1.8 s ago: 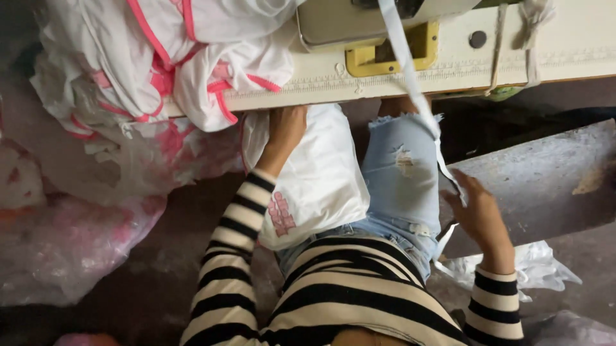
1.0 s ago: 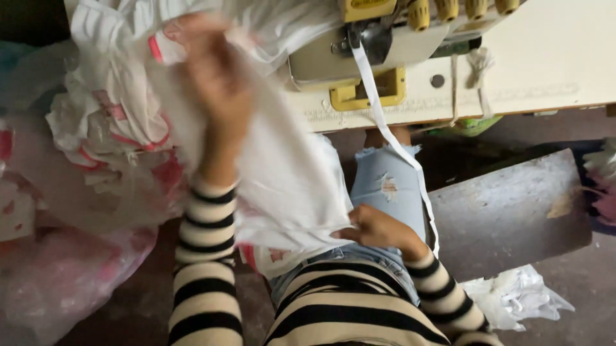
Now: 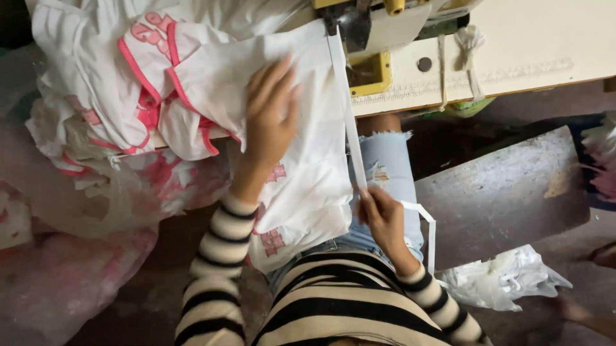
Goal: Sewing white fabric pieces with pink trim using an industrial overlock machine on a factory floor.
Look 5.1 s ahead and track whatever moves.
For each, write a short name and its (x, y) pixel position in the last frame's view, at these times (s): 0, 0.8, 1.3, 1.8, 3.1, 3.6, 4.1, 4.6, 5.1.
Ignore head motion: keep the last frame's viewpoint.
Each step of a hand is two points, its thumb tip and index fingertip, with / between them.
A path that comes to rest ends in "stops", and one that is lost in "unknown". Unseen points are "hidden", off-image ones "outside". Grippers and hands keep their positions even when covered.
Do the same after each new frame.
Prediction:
white elastic strip: (350, 130) (349, 126) (344, 94) (352, 131) (337, 66) (330, 102) (365, 103) (358, 118) (358, 118)
white fabric piece with pink trim: (303, 144) (287, 132) (255, 89) (264, 81) (230, 57) (194, 35) (182, 71) stops
white fabric piece with pink trim: hidden (297, 215) (297, 215) (297, 215) (297, 215) (297, 215) (287, 195) (278, 196) (278, 173)
left hand: (299, 88)/(296, 72) (212, 176)/(210, 183) (152, 83)/(150, 87) (221, 149)/(207, 145) (141, 52)/(141, 68) (168, 45)/(127, 25) (291, 148)/(293, 148) (269, 139)/(270, 142) (308, 37)/(310, 30)
right hand: (361, 193)/(350, 192) (361, 207)/(353, 197) (348, 133)/(343, 117) (364, 193)/(359, 188) (340, 87)/(342, 80) (327, 149)/(324, 143) (409, 162)/(416, 136) (312, 213)/(308, 181) (349, 197)/(351, 183)

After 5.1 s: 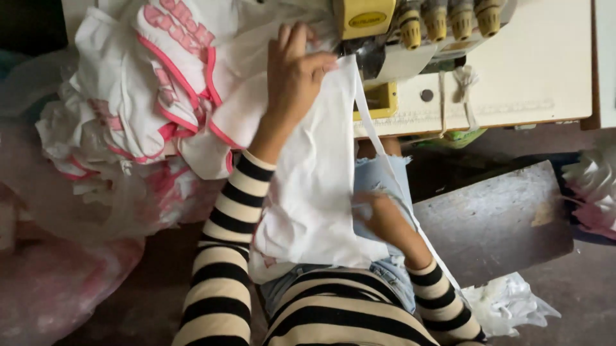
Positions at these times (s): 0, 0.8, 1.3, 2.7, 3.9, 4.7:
white elastic strip: (373, 136) (360, 138) (347, 140) (359, 116) (359, 142) (354, 103)
white fabric piece with pink trim: (308, 173) (322, 163) (306, 148) (288, 100) (300, 142) (246, 53)
left hand: (332, 60)/(335, 54) (331, 96)/(330, 81) (261, 166)/(257, 173) (267, 164)/(259, 158) (229, 169)/(225, 173) (163, 17)/(144, 26)
right hand: (354, 210)/(356, 197) (369, 200)/(358, 198) (351, 198)/(350, 206) (362, 158)/(357, 148) (367, 199)/(358, 194) (362, 134)/(351, 141)

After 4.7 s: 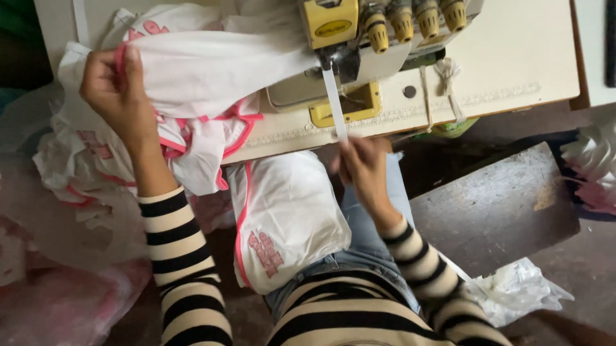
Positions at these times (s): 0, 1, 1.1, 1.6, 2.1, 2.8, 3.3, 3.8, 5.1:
white elastic strip: (336, 108) (341, 154) (378, 145) (363, 142) (363, 142) (363, 142) (363, 142) (363, 142) (333, 135)
white fabric piece with pink trim: (221, 72) (221, 88) stops
white fabric piece with pink trim: (289, 219) (289, 219) (289, 219) (291, 215) (295, 242) (500, 326) outside outside (341, 213)
left hand: (136, 48)/(119, 59) (288, 166)/(291, 162) (284, 164)/(286, 159) (281, 159)/(283, 157) (293, 163)/(298, 166) (313, 178)/(319, 178) unknown
right hand: (343, 140)/(334, 147) (428, 213)/(430, 208) (436, 217)/(441, 209) (327, 206)/(322, 196) (312, 248)/(316, 248) (329, 205)/(340, 170) (335, 258)/(333, 254) (358, 213)/(364, 197) (343, 188)/(335, 182)

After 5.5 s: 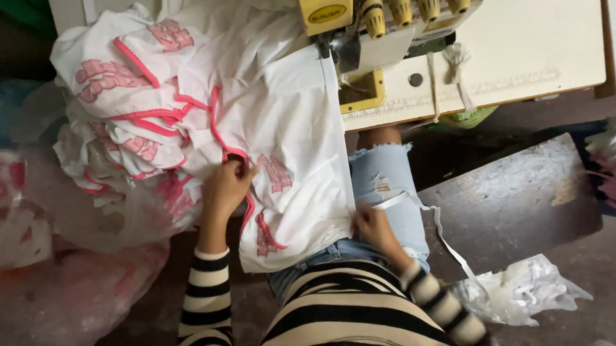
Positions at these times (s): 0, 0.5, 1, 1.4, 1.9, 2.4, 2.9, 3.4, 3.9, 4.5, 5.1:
white elastic strip: (341, 144) (348, 149) (341, 118) (337, 101) (344, 112) (337, 103) (341, 136) (329, 91) (341, 138) (323, 147) (354, 138)
white fabric piece with pink trim: (289, 154) (285, 149) (256, 132) (253, 128) (272, 123) (275, 115) (272, 138) (193, 118) (215, 38) (214, 92) (214, 92)
white fabric piece with pink trim: hidden (292, 243) (292, 243) (292, 243) (292, 243) (292, 243) (292, 243) (292, 243) (292, 243) (294, 217) (294, 219)
left hand: (259, 169)/(247, 172) (231, 206)/(231, 209) (186, 137)/(184, 143) (134, 84)/(121, 71) (268, 155)/(265, 166) (268, 156)/(259, 156) (228, 180)/(228, 185) (175, 100)/(174, 108) (243, 62)/(232, 63) (311, 160)/(307, 154) (322, 163)/(319, 159)
right hand: (354, 212)/(350, 218) (358, 221)/(350, 215) (350, 170)/(345, 150) (344, 136)/(346, 114) (339, 144)/(340, 169) (340, 140)/(338, 138) (357, 191)/(348, 183) (338, 114)/(334, 105) (365, 206)/(359, 212) (385, 200)/(382, 201) (336, 186)/(336, 173)

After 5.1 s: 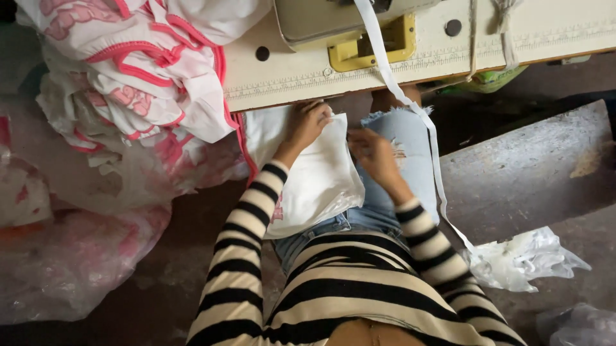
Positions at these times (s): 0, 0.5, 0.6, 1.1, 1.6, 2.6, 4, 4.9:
white elastic strip: (393, 86) (393, 86) (393, 86) (380, 24) (368, 80) (368, 81) (382, 20) (377, 30)
white fabric piece with pink trim: (313, 178) (247, 151) (269, 135) (311, 150) (319, 114) (296, 78) (290, 63) (308, 79)
left hand: (331, 121)/(328, 116) (193, 25)/(177, 22) outside (321, 26)/(339, 4) (336, 21)/outside (211, 113)/(207, 107) (256, 124)/(249, 127) (259, 133)/(251, 138)
right hand: (347, 146)/(347, 132) (324, 210)/(324, 208) (334, 196)/(342, 199) (386, 34)/(383, 54) (376, 149)/(364, 144) (371, 170)/(366, 151) (379, 42)/(375, 47) (368, 62)/(379, 61)

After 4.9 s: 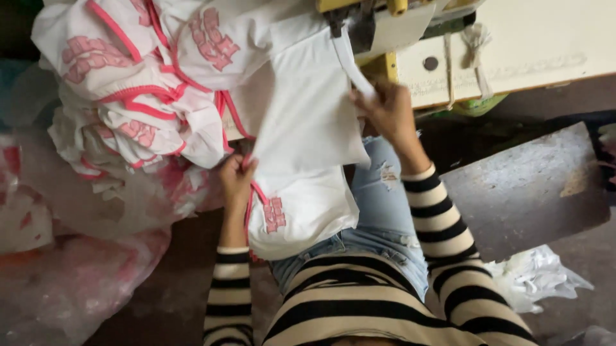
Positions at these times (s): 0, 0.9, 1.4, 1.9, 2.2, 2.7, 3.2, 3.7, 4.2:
white elastic strip: (354, 72) (351, 116) (355, 106) (345, 63) (355, 97) (366, 86) (415, 97) (354, 121) (357, 116)
white fabric piece with pink trim: (298, 111) (294, 116) (273, 110) (232, 45) (185, 70) stops
heap of white and pink garments: (125, 101) (125, 101) (125, 101) (125, 101) (60, 104) (89, 137) (94, 161) (82, 134) (82, 134)
left hand: (255, 160)/(248, 165) (243, 170)/(239, 174) (196, 121)/(197, 133) (133, 24)/(131, 51) (101, 61)/(55, 47) (106, 101)/(46, 93) (108, 189)/(88, 210) (287, 159)/(285, 163) (307, 142)/(311, 141)
right hand: (351, 96)/(362, 95) (356, 181)/(355, 193) (361, 166)/(358, 153) (345, 80)/(344, 79) (352, 158)/(355, 164) (327, 158)/(331, 166) (410, 188)/(411, 194) (413, 215)/(400, 215) (394, 198)/(396, 185)

